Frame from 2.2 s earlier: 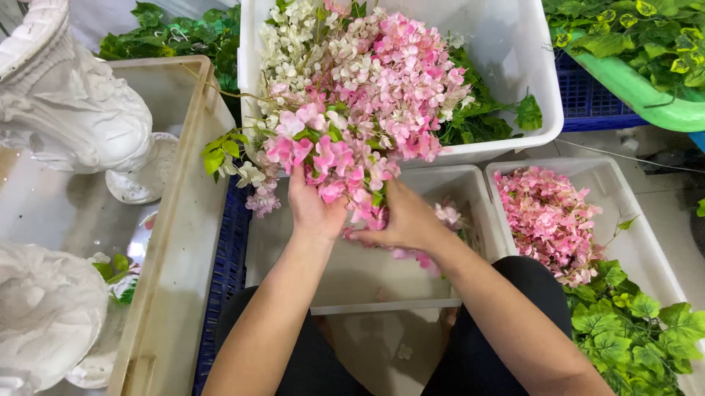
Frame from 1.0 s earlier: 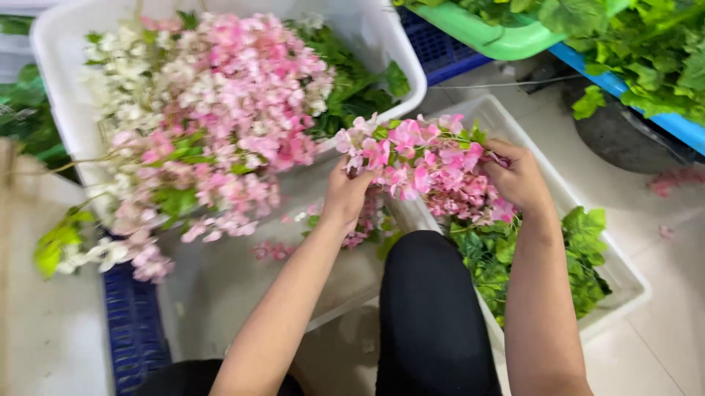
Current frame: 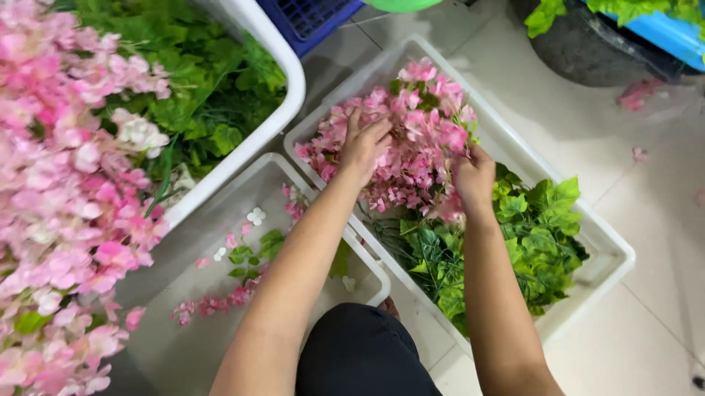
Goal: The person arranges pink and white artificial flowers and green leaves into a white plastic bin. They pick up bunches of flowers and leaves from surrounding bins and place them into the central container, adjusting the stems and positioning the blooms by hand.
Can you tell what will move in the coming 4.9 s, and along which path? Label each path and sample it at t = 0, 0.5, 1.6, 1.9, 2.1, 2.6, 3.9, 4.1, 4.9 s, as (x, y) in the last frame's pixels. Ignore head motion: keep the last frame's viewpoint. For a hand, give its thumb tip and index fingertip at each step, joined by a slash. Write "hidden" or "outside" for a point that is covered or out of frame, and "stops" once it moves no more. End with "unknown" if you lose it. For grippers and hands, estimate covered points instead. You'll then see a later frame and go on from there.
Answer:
bright pink flower garland: (419, 137) (406, 124) (396, 154) stops
green leaf sprig: hidden hidden hidden hidden hidden (176, 120) outside outside outside
left hand: (387, 118)/(357, 107) (402, 155)/(391, 134) (196, 243)/(156, 210) (72, 325)/(51, 306) (100, 299)/(87, 273) (137, 210)/(139, 180) (99, 346)/(103, 336) (45, 387)/(56, 387) outside/(48, 390)
right hand: (458, 158)/(453, 143) (422, 157)/(450, 126) (258, 211)/(266, 164) (188, 246)/(173, 219) (168, 215)/(156, 190) (174, 211)/(161, 181) (61, 329)/(63, 315) (51, 338)/(49, 326) (52, 354)/(40, 359)

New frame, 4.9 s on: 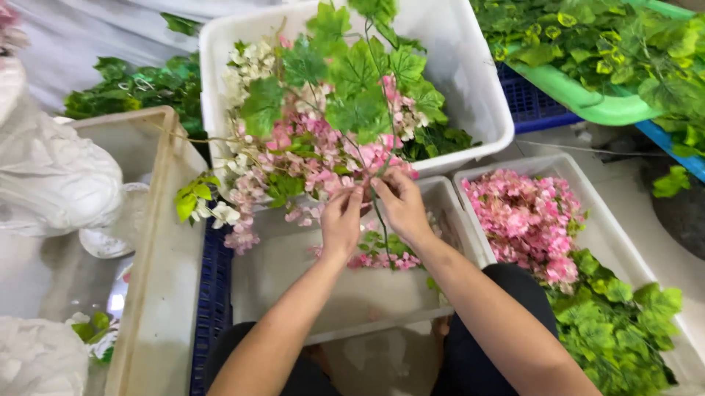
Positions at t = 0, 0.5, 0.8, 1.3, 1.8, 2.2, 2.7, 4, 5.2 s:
green leaf sprig: (350, 88) (313, 108) (324, 109) (334, 115) (301, 123) (323, 118) (341, 130) (357, 123) (379, 116)
left hand: (360, 190)/(369, 195) (343, 178)/(346, 176) (355, 184)/(360, 184) (358, 182)/(360, 182) (363, 183)/(367, 180) (358, 189)/(360, 176) (365, 191)/(374, 183) (361, 193)/(363, 178) (377, 195)/(377, 197)
right hand: (376, 183)/(374, 181) (364, 188)/(367, 180) (379, 177)/(380, 166) (381, 171)/(386, 170) (367, 186)/(363, 176) (368, 176)/(364, 166) (369, 184)/(364, 168) (367, 183)/(366, 168) (399, 156)/(395, 151)

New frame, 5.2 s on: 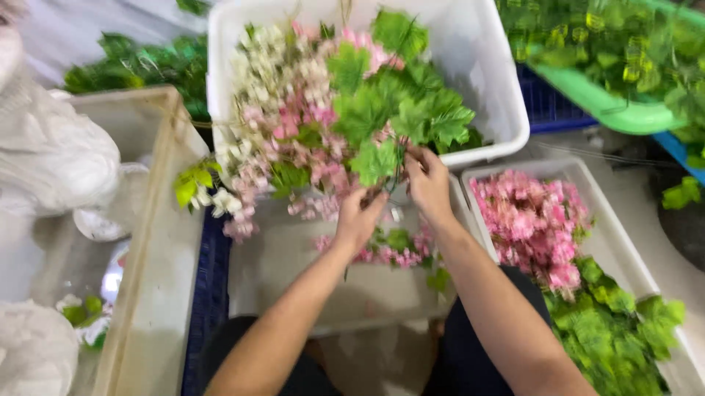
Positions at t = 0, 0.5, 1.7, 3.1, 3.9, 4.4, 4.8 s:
green leaf sprig: (394, 110) (402, 100) (407, 109) (614, 175) outside (646, 348) (621, 346)
left hand: (388, 193)/(387, 195) (397, 195)/(390, 191) (393, 194)/(392, 192) (496, 201)/(517, 185) (587, 289)/(613, 280) (570, 308)/(579, 304) (547, 312)/(546, 303)
right hand: (411, 153)/(407, 147) (407, 153)/(406, 152) (401, 164)/(408, 157) (518, 204)/(527, 166) (621, 290)/(632, 285) (589, 311)/(590, 306) (560, 318)/(566, 316)

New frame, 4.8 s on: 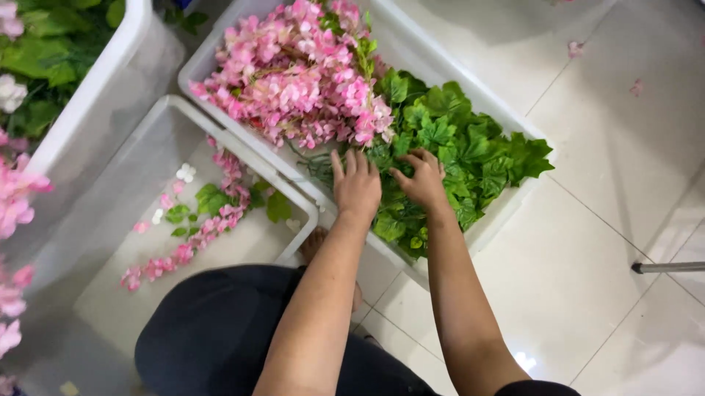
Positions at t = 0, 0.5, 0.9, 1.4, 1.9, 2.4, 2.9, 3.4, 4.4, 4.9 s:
green leaf sprig: (452, 154) (444, 158) (430, 157) stops
left hand: (372, 176)/(370, 163) (373, 187)/(370, 169) (376, 186)/(367, 166) (366, 168)/(347, 138) (168, 211)/(92, 172) outside outside outside outside outside
right hand: (390, 168)/(397, 158) (400, 178)/(436, 157) (398, 174)/(437, 156) (381, 167)/(428, 136) (184, 204)/(179, 132) outside outside outside outside outside

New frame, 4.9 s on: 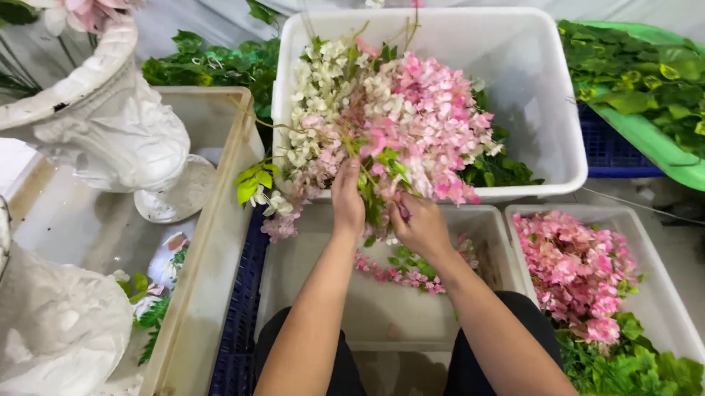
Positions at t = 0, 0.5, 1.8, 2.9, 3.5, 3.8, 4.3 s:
pale pink flower garland: (394, 154) (415, 178) (409, 183) (417, 208) (424, 206) (434, 221) (432, 226)
left hand: (361, 158)/(362, 151) (401, 184)/(408, 179) (407, 258)/(403, 257) (409, 217)/(415, 232) (424, 231)/(414, 249) (434, 264)/(417, 269) (417, 217)/(397, 216)
right hand: (390, 206)/(398, 211) (421, 229)/(419, 233) (405, 221)/(403, 218) (391, 296)/(362, 267) (437, 205)/(422, 213) (422, 205)/(417, 218) (401, 229)/(400, 237)

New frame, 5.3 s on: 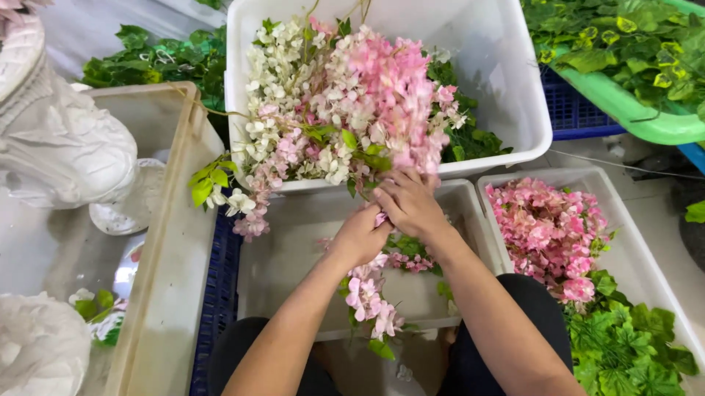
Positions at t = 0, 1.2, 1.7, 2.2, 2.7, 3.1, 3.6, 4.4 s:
pale pink flower garland: (386, 220) (378, 258) (399, 207) (401, 207) (405, 238) (419, 207) (383, 225) (398, 222)
left hand: (394, 220)/(396, 215) (367, 237)/(375, 219) (353, 191)/(358, 205) (374, 219)/(365, 217) (391, 213)/(371, 188) (351, 193)/(356, 195) (345, 191)/(350, 179) (320, 184)/(323, 173)
right hand: (377, 193)/(378, 195) (369, 236)/(381, 239) (445, 164)/(431, 170) (428, 203)/(450, 158) (401, 222)/(389, 196) (451, 181)/(448, 174) (387, 207)/(387, 222) (481, 156)/(477, 153)

